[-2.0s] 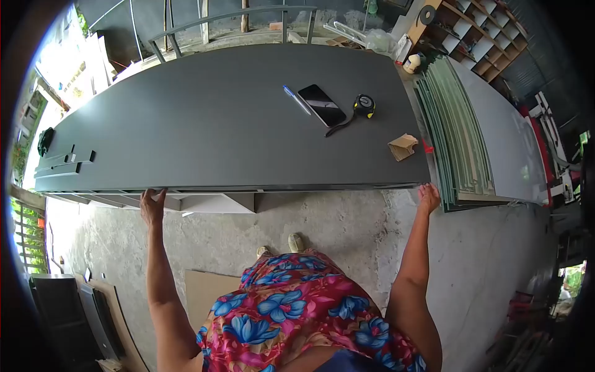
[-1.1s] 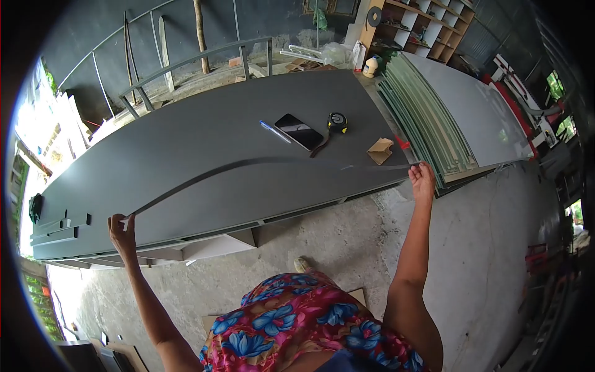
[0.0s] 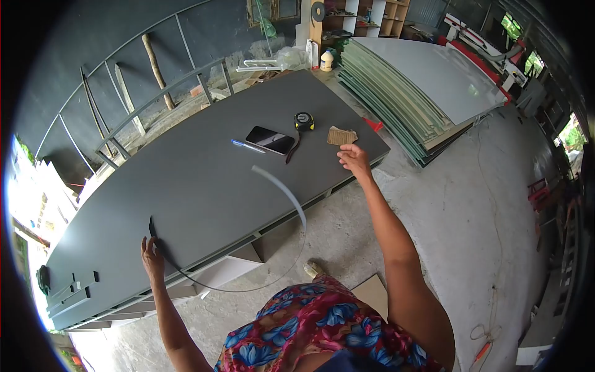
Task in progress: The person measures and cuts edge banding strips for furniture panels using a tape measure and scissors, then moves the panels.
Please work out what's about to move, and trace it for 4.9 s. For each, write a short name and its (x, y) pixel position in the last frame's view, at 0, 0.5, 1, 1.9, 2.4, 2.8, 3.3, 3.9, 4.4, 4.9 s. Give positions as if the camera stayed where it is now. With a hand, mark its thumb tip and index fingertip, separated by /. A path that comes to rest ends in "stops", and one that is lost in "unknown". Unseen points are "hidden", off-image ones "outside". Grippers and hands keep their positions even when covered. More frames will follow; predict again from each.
dark grey edge banding strip: (265, 286) (263, 293) (260, 223) (209, 193) stops
left hand: (154, 250)/(152, 238) (161, 241)/(160, 229) (152, 250)/(146, 241) (350, 138)/(352, 154) (390, 106)/(383, 103) (376, 75)/(367, 70) (349, 49)/(343, 46) (307, 67)/(302, 69) (301, 49)/(300, 50) (320, 28)/(319, 29)
right hand: (340, 154)/(341, 149) (292, 228)/(299, 223) (246, 177)/(249, 168) (444, 185)/(441, 184) (424, 131)/(420, 132) (418, 119)/(416, 122) (382, 87)/(382, 90) (355, 52)/(355, 55) (360, 41)/(360, 44) (364, 36)/(366, 39)

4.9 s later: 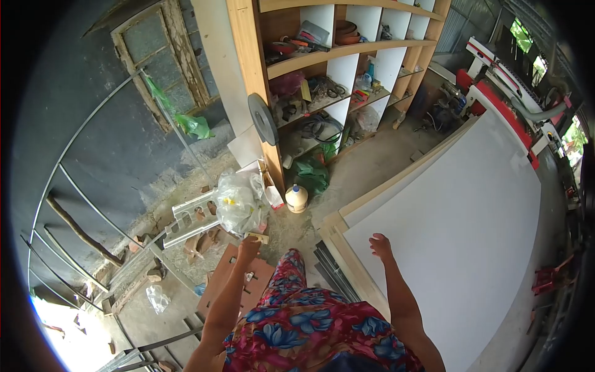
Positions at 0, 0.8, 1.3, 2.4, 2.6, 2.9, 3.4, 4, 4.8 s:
black-handled scissors with yellow tips: (335, 90) (335, 90) (336, 91) (400, 185) (432, 263) outside outside outside hidden
left hand: (259, 243)/(258, 239) (332, 104)/(332, 103) (342, 96)/(331, 95) (382, 190)/(382, 190) (411, 259)/(416, 255) (401, 358)/(415, 360) outside outside outside
right hand: (369, 240)/(373, 237) (357, 219)/(378, 213) (352, 215)/(379, 212) (396, 197)/(389, 196) (420, 254)/(415, 249) (409, 361)/(408, 357) outside outside unknown

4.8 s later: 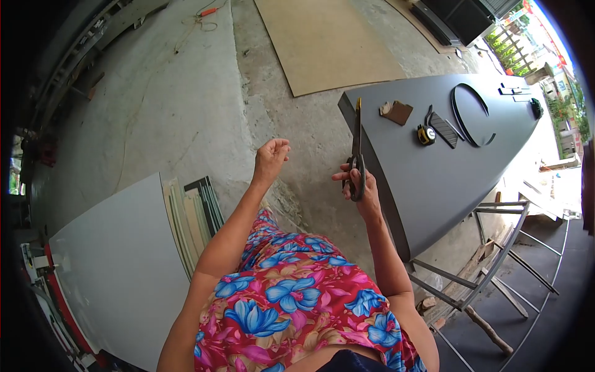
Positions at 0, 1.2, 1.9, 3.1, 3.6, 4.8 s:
dark grey edge banding strip: (455, 110) (455, 110) (455, 110) (457, 98) (453, 82) (400, 93)
black-handled scissors with yellow tips: (357, 156) (380, 25) (438, 40) (457, 59) (470, 42) (329, 65)
left hand: (286, 147)/(287, 143) (349, 32)/(352, 34) (426, 49)/(428, 51) (477, 67)/(476, 68) (468, 57)/(468, 57) (449, 67)/(449, 69)
right hand: (356, 168)/(345, 168) (373, 33)/(371, 38) (425, 43)/(429, 49) (450, 60)/(446, 64) (465, 50)/(469, 49) (328, 79)/(327, 81)

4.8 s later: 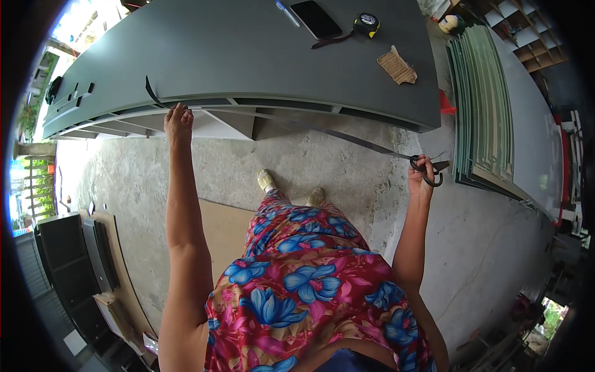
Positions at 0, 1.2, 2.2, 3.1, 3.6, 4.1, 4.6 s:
dark grey edge banding strip: (288, 122) (292, 112) (283, 107) (274, 100) (279, 100) (283, 104) (286, 105)
black-handled scissors with yellow tips: (432, 168) (436, 144) stops
left hand: (178, 104)/(178, 105) (153, 121)/(156, 121) (156, 118)/(156, 118) (155, 104)/(154, 109) (154, 100)/(150, 109) (151, 104)/(149, 107) (152, 107)/(151, 114)
right hand: (429, 159)/(427, 158) (430, 133)/(429, 131) (431, 124)/(431, 126) stops

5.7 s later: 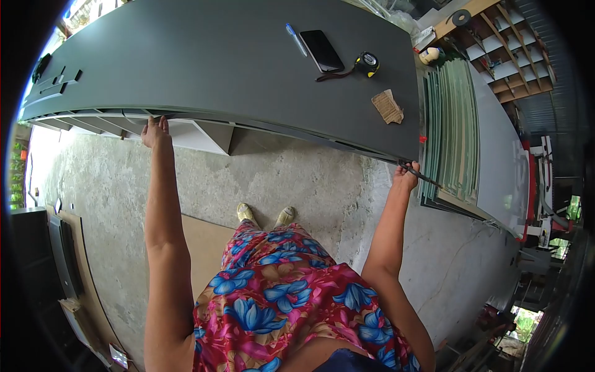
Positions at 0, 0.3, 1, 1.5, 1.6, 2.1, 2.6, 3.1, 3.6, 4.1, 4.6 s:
dark grey edge banding strip: (284, 130) (281, 128) (257, 125) (254, 121) (254, 118) stops
left hand: (151, 116)/(147, 123) (151, 111)/(147, 119) (153, 108)/(153, 110) (152, 111)/(156, 112) (153, 112)/(156, 112) (154, 116)/(147, 123) (152, 109)/(145, 110) (150, 105)/(142, 110) (144, 111)/(140, 109) (144, 107)/(147, 108) (143, 107)/(147, 109)

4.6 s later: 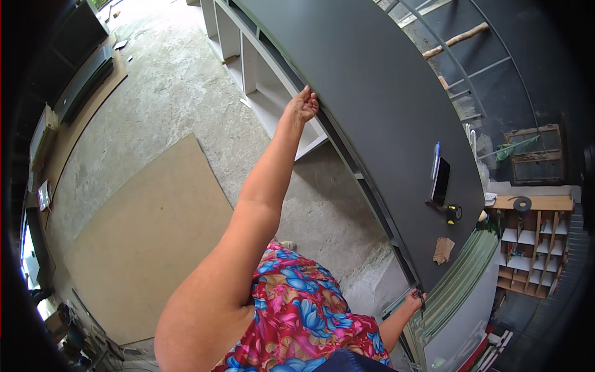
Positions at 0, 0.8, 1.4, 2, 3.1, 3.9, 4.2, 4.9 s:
dark grey edge banding strip: (370, 181) (368, 181) (349, 208) (344, 191) (350, 197) (349, 190) (348, 193) (345, 186)
black-handled scissors with yellow tips: (421, 299) (424, 305) (461, 203) (403, 123) (393, 135) stops
blue and white pen: (436, 160) (436, 160) (436, 160) (436, 160) (352, 59) (288, 70) (288, 72) (301, 56)
right hand: (427, 294)/(423, 292) (429, 296)/(424, 295) (454, 208)/(461, 203) (402, 141)/(414, 140) (352, 55)/(350, 55) (282, 68)/(290, 69) (283, 71)/(291, 72) (297, 52)/(302, 54)

